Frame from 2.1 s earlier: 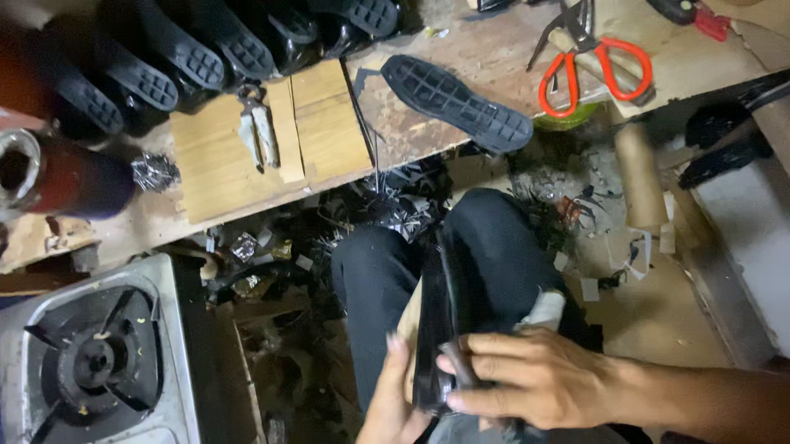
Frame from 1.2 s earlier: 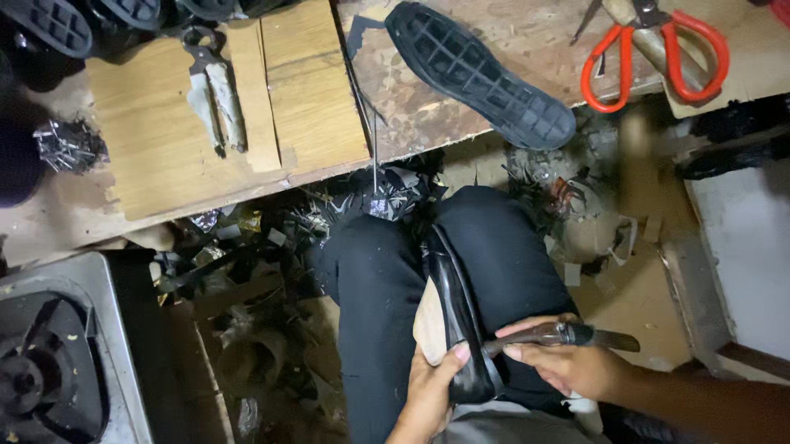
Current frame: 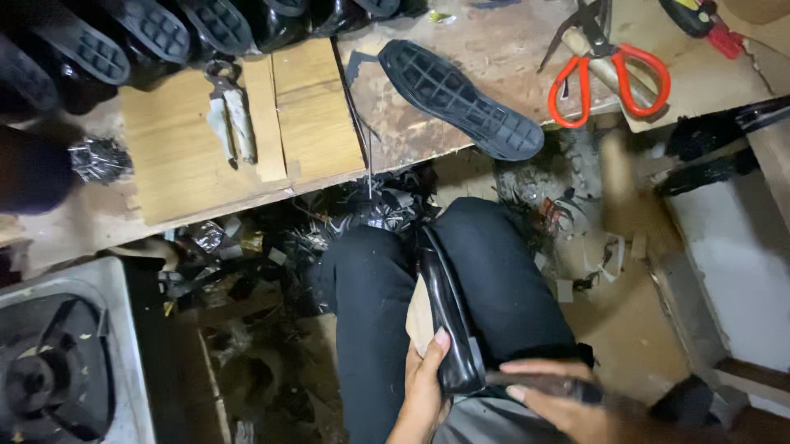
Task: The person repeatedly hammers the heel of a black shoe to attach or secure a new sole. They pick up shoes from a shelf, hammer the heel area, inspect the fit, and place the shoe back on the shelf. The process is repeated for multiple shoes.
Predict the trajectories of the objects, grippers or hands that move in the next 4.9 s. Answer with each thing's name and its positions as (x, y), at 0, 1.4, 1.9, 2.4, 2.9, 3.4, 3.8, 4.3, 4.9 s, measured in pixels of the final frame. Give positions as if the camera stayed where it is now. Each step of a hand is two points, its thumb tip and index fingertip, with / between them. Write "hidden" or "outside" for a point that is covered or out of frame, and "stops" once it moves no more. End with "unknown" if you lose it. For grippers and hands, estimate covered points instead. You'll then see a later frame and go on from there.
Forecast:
hammer with white-wrapped handle: (565, 390) (504, 320) (723, 415) (571, 294) (539, 274) (775, 433) (557, 314) (677, 352) (700, 277)
glossy black shoe on wooden last: (444, 314) (445, 269) (459, 257) (455, 258) (440, 261) (438, 246) (430, 251) (437, 245) (456, 249)
left hand: (442, 336)/(440, 316) (402, 282)/(382, 257) (436, 298)/(432, 224) (437, 299)/(432, 225) (396, 304)/(390, 226) (406, 289)/(369, 242) (407, 283)/(380, 241) (406, 289)/(376, 245) (444, 267)/(460, 210)
right hand: (524, 399)/(508, 372) (483, 330)/(480, 302) (701, 389)/(755, 395) (538, 302)/(548, 282) (519, 296)/(537, 284) (659, 425)/(618, 389) (510, 344)/(504, 325) (553, 337)/(554, 290) (621, 326)/(625, 280)

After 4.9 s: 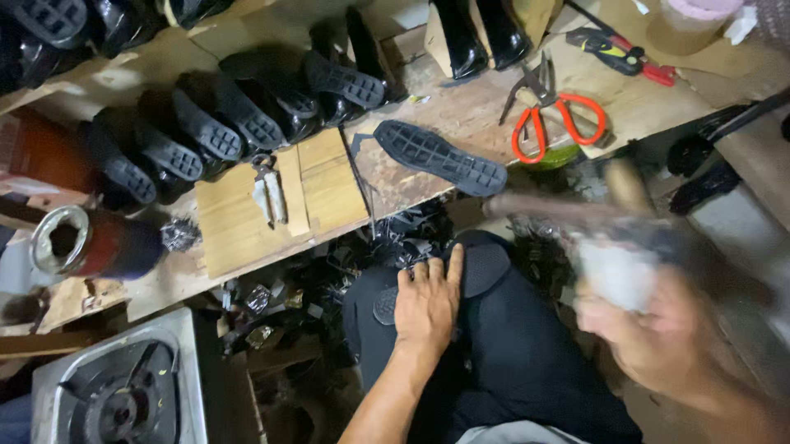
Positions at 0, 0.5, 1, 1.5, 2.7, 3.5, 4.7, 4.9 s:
hammer with white-wrapped handle: (615, 261) (566, 270) (529, 144) (493, 118) (467, 100) stops
glossy black shoe on wooden last: (454, 279) (456, 274) (442, 300) (429, 310) (461, 325) (461, 328) (412, 50) (410, 49)
left hand: (446, 296)/(453, 244) (455, 309)/(437, 242) (461, 328)/(431, 265) (440, 330)/(423, 283) (417, 330)/(393, 300) (423, 324)/(397, 291) (324, 171)/(327, 172) (325, 173)/(327, 173)
right hand: (588, 321)/(591, 283) (558, 301)/(566, 295) (534, 179)/(545, 134) (508, 148)/(505, 118) (521, 364)/(495, 312) (511, 373)/(500, 309) (398, 47)/(410, 10) (394, 45)/(410, 16)

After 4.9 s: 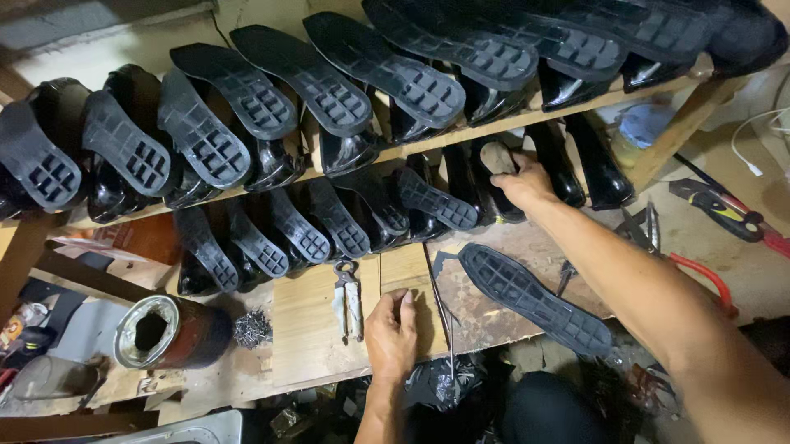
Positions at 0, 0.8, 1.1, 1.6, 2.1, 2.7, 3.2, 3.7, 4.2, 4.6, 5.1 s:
glossy black shoe on wooden last: (462, 179) (462, 179) (462, 179) (462, 179) (491, 181) (497, 430) outside outside outside outside outside
black rubber sole: (437, 200) (444, 210) (493, 290) (491, 305) (491, 305) (491, 305) (476, 295) (474, 294) (517, 295) outside outside
tan cardboard strip: (369, 281) (369, 281) (369, 281) (369, 281) (369, 281) (384, 333) stops
left hand: (408, 297)/(407, 293) (409, 295)/(406, 320) (412, 296)/(409, 319) (414, 298)/(408, 317) (415, 298)/(412, 313) outside/(392, 380) outside/(451, 438) outside/(482, 423) outside/(458, 422) outside/(464, 417) outside/(479, 427)
right hand: (488, 177)/(505, 151) (464, 241)/(469, 211) (512, 335)/(513, 298) (460, 217)/(475, 177) (527, 180)/(499, 180) outside/(538, 417) (471, 329)/(471, 296) (476, 327)/(476, 285) (538, 300)/(523, 274) outside outside

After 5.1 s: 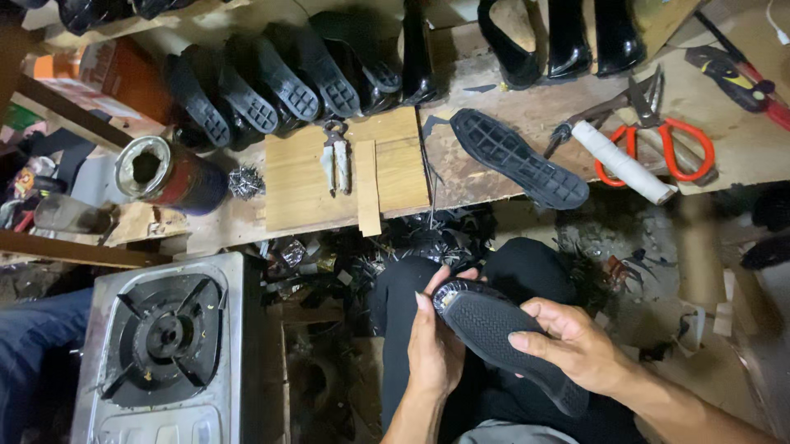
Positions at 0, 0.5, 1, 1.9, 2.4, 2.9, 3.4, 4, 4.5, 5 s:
glossy black shoe on wooden last: (488, 331) (491, 329) (497, 344) (490, 367) (486, 370) (477, 359) (480, 357) (479, 347) (495, 340) (498, 343)
black rubber sole: (512, 347) (512, 345) (508, 355) (493, 377) (489, 382) (477, 386) (480, 386) (489, 373) (501, 373) (500, 373)
left hand: (416, 296)/(449, 268) (424, 301)/(458, 272) (440, 323)/(445, 294) (434, 348)/(436, 334) (434, 356)/(435, 346) (432, 369)/(424, 363) (448, 368)/(448, 352) (458, 374)/(448, 363) (472, 361)/(459, 333) (490, 339)/(476, 323)
right hand: (517, 341)/(507, 332) (515, 337)/(506, 329) (507, 353)/(499, 341) (485, 374)/(484, 368) (486, 387)/(487, 376) (516, 385)/(519, 378) (507, 373)/(515, 368) (517, 359)/(510, 328) (506, 340)/(504, 317) (511, 343)/(514, 322)

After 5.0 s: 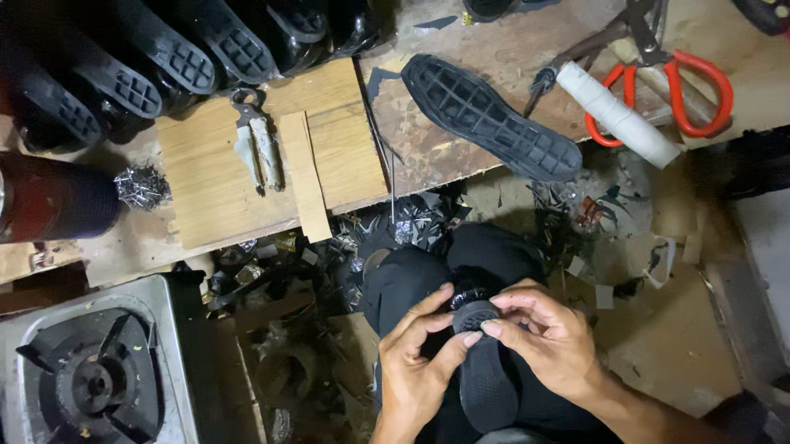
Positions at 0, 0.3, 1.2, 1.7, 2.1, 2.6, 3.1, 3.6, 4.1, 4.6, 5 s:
glossy black shoe on wooden last: (481, 345) (484, 346) (475, 367) (473, 396) (467, 401) (452, 410) (451, 413) (468, 430) (488, 419) (497, 436) (499, 443)
black rubber sole: (485, 366) (486, 364) (485, 393) (483, 411) (473, 418) (456, 432) (456, 441) outside (497, 434) outside outside
left hand: (472, 337)/(454, 319) (474, 329)/(450, 322) (474, 373)/(451, 333) (470, 408)/(450, 367) (465, 425)/(448, 396) outside/(420, 416) outside/(428, 432) outside/(443, 426) outside/(492, 393) outside/(489, 410) outside/(494, 414)
right hand: (494, 330)/(496, 306) (494, 320)/(498, 300) (489, 367)/(489, 342) (485, 402)/(490, 379) (473, 411)/(483, 386) (481, 438)/(483, 407) (477, 435)/(492, 427) (512, 442)/(519, 416) (508, 436)/(520, 412) outside/(519, 407) outside/(548, 437)

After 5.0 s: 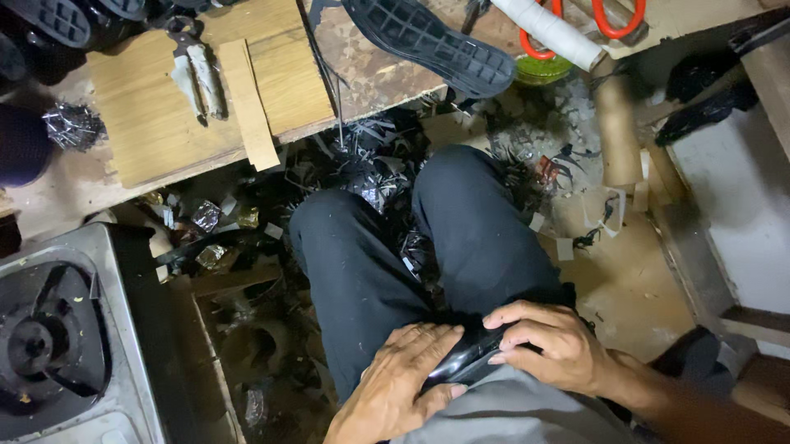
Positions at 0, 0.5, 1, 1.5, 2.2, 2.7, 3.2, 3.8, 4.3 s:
hammer with white-wrapped handle: (537, 21) (537, 21) (537, 21) (537, 21) (537, 21) (537, 21) (511, 2) (549, 301) (539, 302)
glossy black shoe on wooden last: (462, 355) (469, 357) (467, 360) (440, 305) (424, 298) (412, 315) (420, 309) (446, 320) (450, 315)
black rubber sole: (473, 369) (477, 371) (474, 372) (419, 310) (406, 321) (404, 317) (421, 311) (462, 316) (466, 308)
left hand: (460, 392)/(456, 329) (461, 403)/(458, 338) (455, 403)/(453, 340) (416, 319)/(383, 220) (411, 287)/(358, 217) (364, 260)/(370, 237) (346, 254)/(375, 227) (400, 231)/(414, 231) (423, 227)/(428, 233)
right hand: (498, 358)/(507, 342) (499, 368)/(497, 333) (491, 378)/(478, 332) (486, 341)/(433, 292) (461, 354)/(449, 317) (461, 289)/(438, 285) (509, 21)/outside (510, 289)/(491, 267) (492, 300)/(488, 283)

